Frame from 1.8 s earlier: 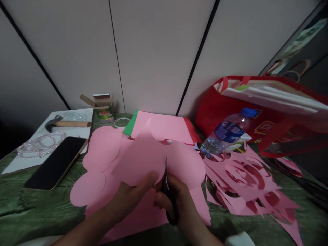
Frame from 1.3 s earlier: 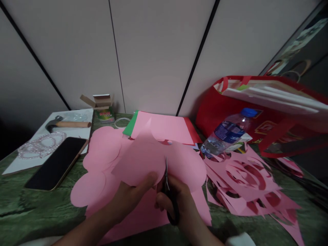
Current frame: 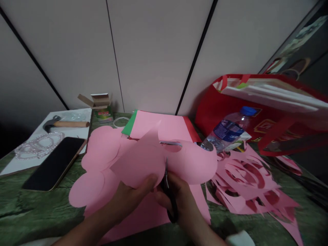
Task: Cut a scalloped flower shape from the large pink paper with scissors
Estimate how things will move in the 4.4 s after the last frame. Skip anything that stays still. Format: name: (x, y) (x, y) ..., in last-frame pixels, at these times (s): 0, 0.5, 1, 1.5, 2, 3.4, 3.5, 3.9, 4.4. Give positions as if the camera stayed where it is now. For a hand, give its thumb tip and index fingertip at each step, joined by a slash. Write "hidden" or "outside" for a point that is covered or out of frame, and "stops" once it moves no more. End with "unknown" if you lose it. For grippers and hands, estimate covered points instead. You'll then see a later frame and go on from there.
black-handled scissors: (168, 187) (167, 186) (168, 187) (167, 187) (168, 186) (163, 191) (163, 191) (165, 189) (165, 188)
left hand: (153, 175)/(154, 180) (151, 175)/(152, 175) (151, 174)/(150, 183) (150, 175)/(149, 179) (151, 174)/(151, 173) (149, 170)/(150, 175) (151, 172)/(152, 184) (155, 175)/(157, 187) (155, 174)/(156, 192)
right hand: (150, 197)/(157, 190) (150, 198)/(159, 192) (151, 194)/(159, 194) (150, 201)/(156, 190) (151, 198)/(157, 190) (144, 203)/(155, 199) (145, 205)/(155, 198) (147, 207)/(157, 195) (149, 205)/(157, 191)

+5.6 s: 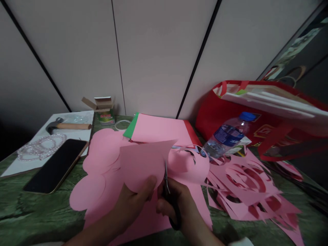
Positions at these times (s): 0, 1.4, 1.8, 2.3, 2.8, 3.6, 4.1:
left hand: (154, 175)/(151, 195) (160, 180)/(155, 199) (160, 179)/(155, 198) (157, 180)/(156, 193) (155, 179)/(152, 194) (157, 178)/(151, 195) (154, 177)/(149, 195)

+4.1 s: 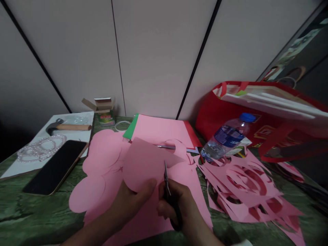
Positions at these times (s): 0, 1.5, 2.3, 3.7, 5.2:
left hand: (154, 179)/(149, 197) (157, 181)/(155, 192) (156, 180)/(152, 193) (155, 177)/(154, 184) (153, 176)/(147, 196)
right hand: (152, 208)/(163, 201) (152, 210)/(157, 193) (155, 207)/(163, 198) (151, 212)/(157, 195) (151, 209)/(162, 200)

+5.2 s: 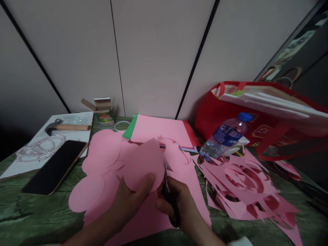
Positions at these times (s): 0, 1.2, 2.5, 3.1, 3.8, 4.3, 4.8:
left hand: (153, 174)/(146, 195) (148, 170)/(140, 195) (159, 178)/(152, 199) (158, 177)/(152, 199) (156, 176)/(151, 199) (153, 175)/(145, 199) (152, 171)/(143, 201)

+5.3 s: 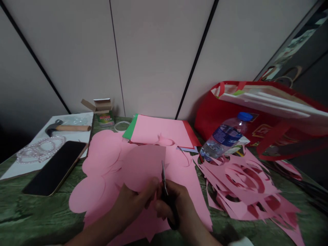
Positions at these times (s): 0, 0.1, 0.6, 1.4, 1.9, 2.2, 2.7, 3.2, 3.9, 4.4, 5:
left hand: (155, 176)/(150, 200) (155, 176)/(151, 200) (159, 182)/(156, 202) (157, 181)/(153, 203) (156, 181)/(152, 201) (156, 181)/(152, 201) (157, 181)/(153, 199) (158, 181)/(151, 201) (155, 178)/(149, 202) stops
right hand: (148, 205)/(161, 203) (147, 207)/(160, 204) (153, 208)/(165, 197) (151, 207)/(163, 197) (150, 209)/(160, 194) (151, 209)/(162, 196) (150, 205)/(160, 196) (151, 200)/(161, 196) (152, 200)/(161, 197) (151, 208)/(161, 198) (154, 207)/(162, 198)

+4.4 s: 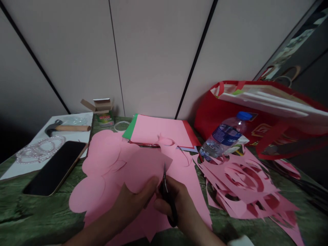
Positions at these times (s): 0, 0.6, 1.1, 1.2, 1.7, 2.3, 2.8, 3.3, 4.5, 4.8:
left hand: (156, 176)/(151, 200) (158, 178)/(152, 200) (155, 177)/(149, 202) (155, 177)/(149, 201) (152, 177)/(146, 201) (149, 172)/(142, 197) (155, 178)/(152, 191) (156, 178)/(153, 190) (154, 177)/(149, 191) (152, 177)/(147, 192)

